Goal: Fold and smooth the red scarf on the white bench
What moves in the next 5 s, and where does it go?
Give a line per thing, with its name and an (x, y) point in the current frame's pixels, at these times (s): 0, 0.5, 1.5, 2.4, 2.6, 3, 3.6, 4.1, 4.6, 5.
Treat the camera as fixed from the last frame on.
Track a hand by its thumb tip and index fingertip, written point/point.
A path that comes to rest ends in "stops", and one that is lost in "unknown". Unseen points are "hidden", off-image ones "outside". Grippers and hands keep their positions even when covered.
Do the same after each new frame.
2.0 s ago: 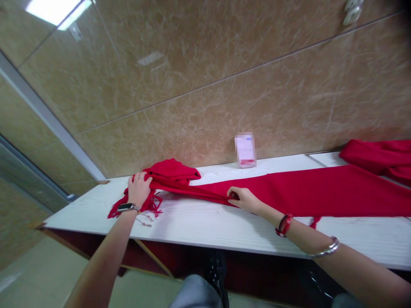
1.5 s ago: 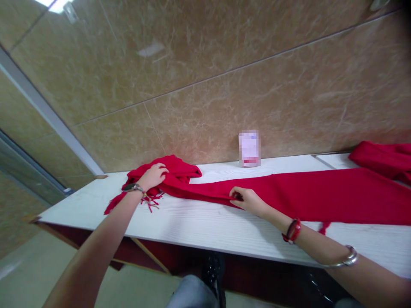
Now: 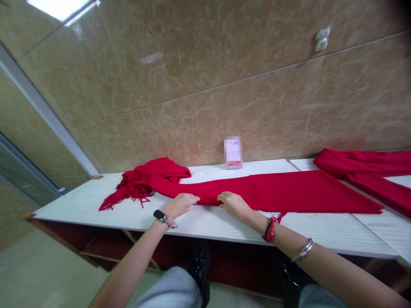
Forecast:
red fringed scarf: (239, 188) (234, 188) (233, 187) (235, 186) (233, 186) (232, 185) (233, 186) (232, 185) (230, 198) (230, 186)
left hand: (192, 202)/(199, 202) (199, 204)/(201, 204) (196, 215)/(209, 213) (194, 216)/(209, 211) (194, 217)/(209, 212) (194, 219)/(209, 213) (195, 222)/(209, 212) (193, 220)/(208, 211) (191, 218)/(208, 210) (202, 212)/(207, 212)
right hand: (221, 203)/(220, 204) (220, 203)/(220, 205) (222, 208)/(219, 213) (217, 194)/(210, 193) (210, 202)/(203, 203) (205, 193)/(199, 189) (200, 197)/(193, 193) (204, 193)/(199, 184) (222, 187)/(218, 182) (223, 208)/(216, 202)

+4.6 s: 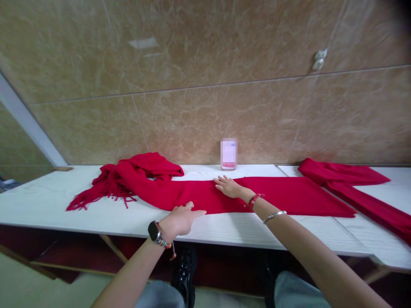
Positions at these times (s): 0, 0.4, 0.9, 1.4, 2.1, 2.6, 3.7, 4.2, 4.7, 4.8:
red fringed scarf: (226, 200) (229, 188) (230, 192) (231, 191) (230, 191) (230, 193) (231, 186) (238, 191) stops
left hand: (187, 221)/(204, 212) (199, 214)/(203, 214) (201, 208)/(210, 208) (203, 206)/(207, 208) (205, 207)/(211, 209) (201, 213)/(213, 213) (206, 191)/(209, 184) (181, 190)/(176, 184) (165, 202)/(154, 196) (164, 203)/(156, 195)
right hand: (218, 188)/(213, 183) (220, 210)/(213, 204) (234, 209)/(224, 206) (233, 208)/(234, 211) (232, 210)/(227, 210) (236, 211)/(224, 213) (211, 197)/(210, 188) (212, 199)/(211, 191) stops

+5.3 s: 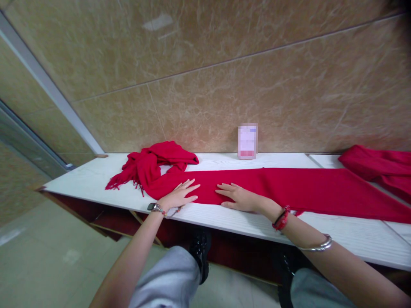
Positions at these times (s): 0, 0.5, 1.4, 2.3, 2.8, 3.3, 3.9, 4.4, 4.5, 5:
red fringed scarf: (257, 184) (257, 187) (257, 187) (255, 188) (255, 188) (253, 185) (253, 185) (249, 183) stops
left hand: (196, 198)/(200, 185) (196, 196)/(202, 195) (192, 197)/(199, 197) (191, 195)/(194, 186) (204, 186)/(206, 178) (202, 189)/(206, 181) (194, 184)/(197, 175) (211, 205)/(216, 198) (210, 201)/(215, 199) (209, 200)/(217, 202)
right hand: (221, 205)/(214, 193) (218, 201)/(210, 198) (212, 205)/(207, 205) (216, 207)/(205, 204) (216, 208)/(205, 205) (220, 197)/(213, 187) (220, 203)/(216, 189) (234, 200)/(225, 197) (232, 201)/(230, 201) (228, 205)/(225, 205)

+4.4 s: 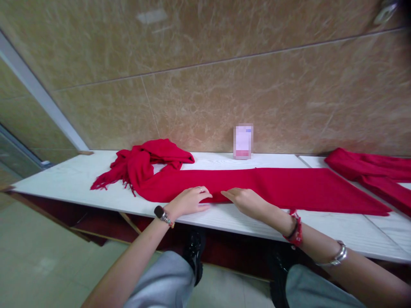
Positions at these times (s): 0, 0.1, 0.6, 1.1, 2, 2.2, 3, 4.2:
red fringed scarf: (247, 182) (247, 183) (246, 182) (246, 180) (237, 185) (238, 184) (231, 161) (292, 189)
left hand: (209, 205)/(213, 197) (208, 201)/(212, 199) (207, 199)/(215, 202) (204, 196)/(210, 198) (204, 171)/(205, 169) (206, 172)/(206, 172) (231, 140)/(227, 143) (327, 162)/(325, 161)
right hand: (232, 199)/(223, 196) (230, 200)/(227, 200) (226, 205)/(223, 204) (221, 201)/(214, 194) (209, 202)/(203, 201) (205, 199)/(204, 202) (242, 175)/(233, 172) (387, 201)/(355, 189)

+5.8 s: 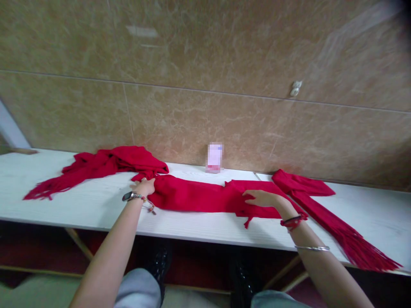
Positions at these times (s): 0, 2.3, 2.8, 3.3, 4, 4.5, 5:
red fringed scarf: (222, 198) (221, 199) (217, 196) (210, 194) (201, 194) (204, 190) (209, 194)
left hand: (154, 187)/(157, 178) (172, 198)/(175, 179) (150, 189)/(154, 181) unknown
right hand: (246, 199)/(241, 195) (231, 189)/(229, 180) (231, 211)/(222, 196) (228, 197)/(223, 196) (255, 199)/(247, 193) (272, 203)/(261, 195) (273, 195)/(267, 192)

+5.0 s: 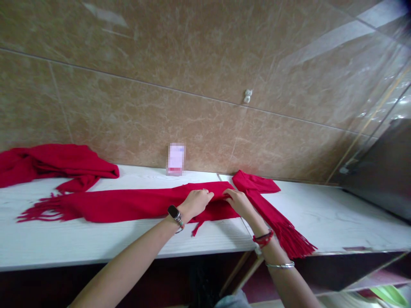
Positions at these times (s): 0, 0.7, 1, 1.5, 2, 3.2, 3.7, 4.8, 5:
left hand: (207, 200)/(211, 199) (208, 202)/(212, 197) (206, 197)/(208, 200) (205, 199)/(209, 199) (211, 200)/(210, 200) (200, 206)/(202, 208) (190, 205)/(193, 208) (188, 206)/(191, 205) (185, 203)/(190, 205)
right hand: (227, 198)/(222, 196) (235, 195)/(231, 196) (243, 195)/(238, 194) (232, 203)/(227, 197) (229, 200)/(229, 203) (215, 206)/(214, 208) (209, 209)/(208, 207) (201, 205)/(202, 207) (201, 205)/(202, 207)

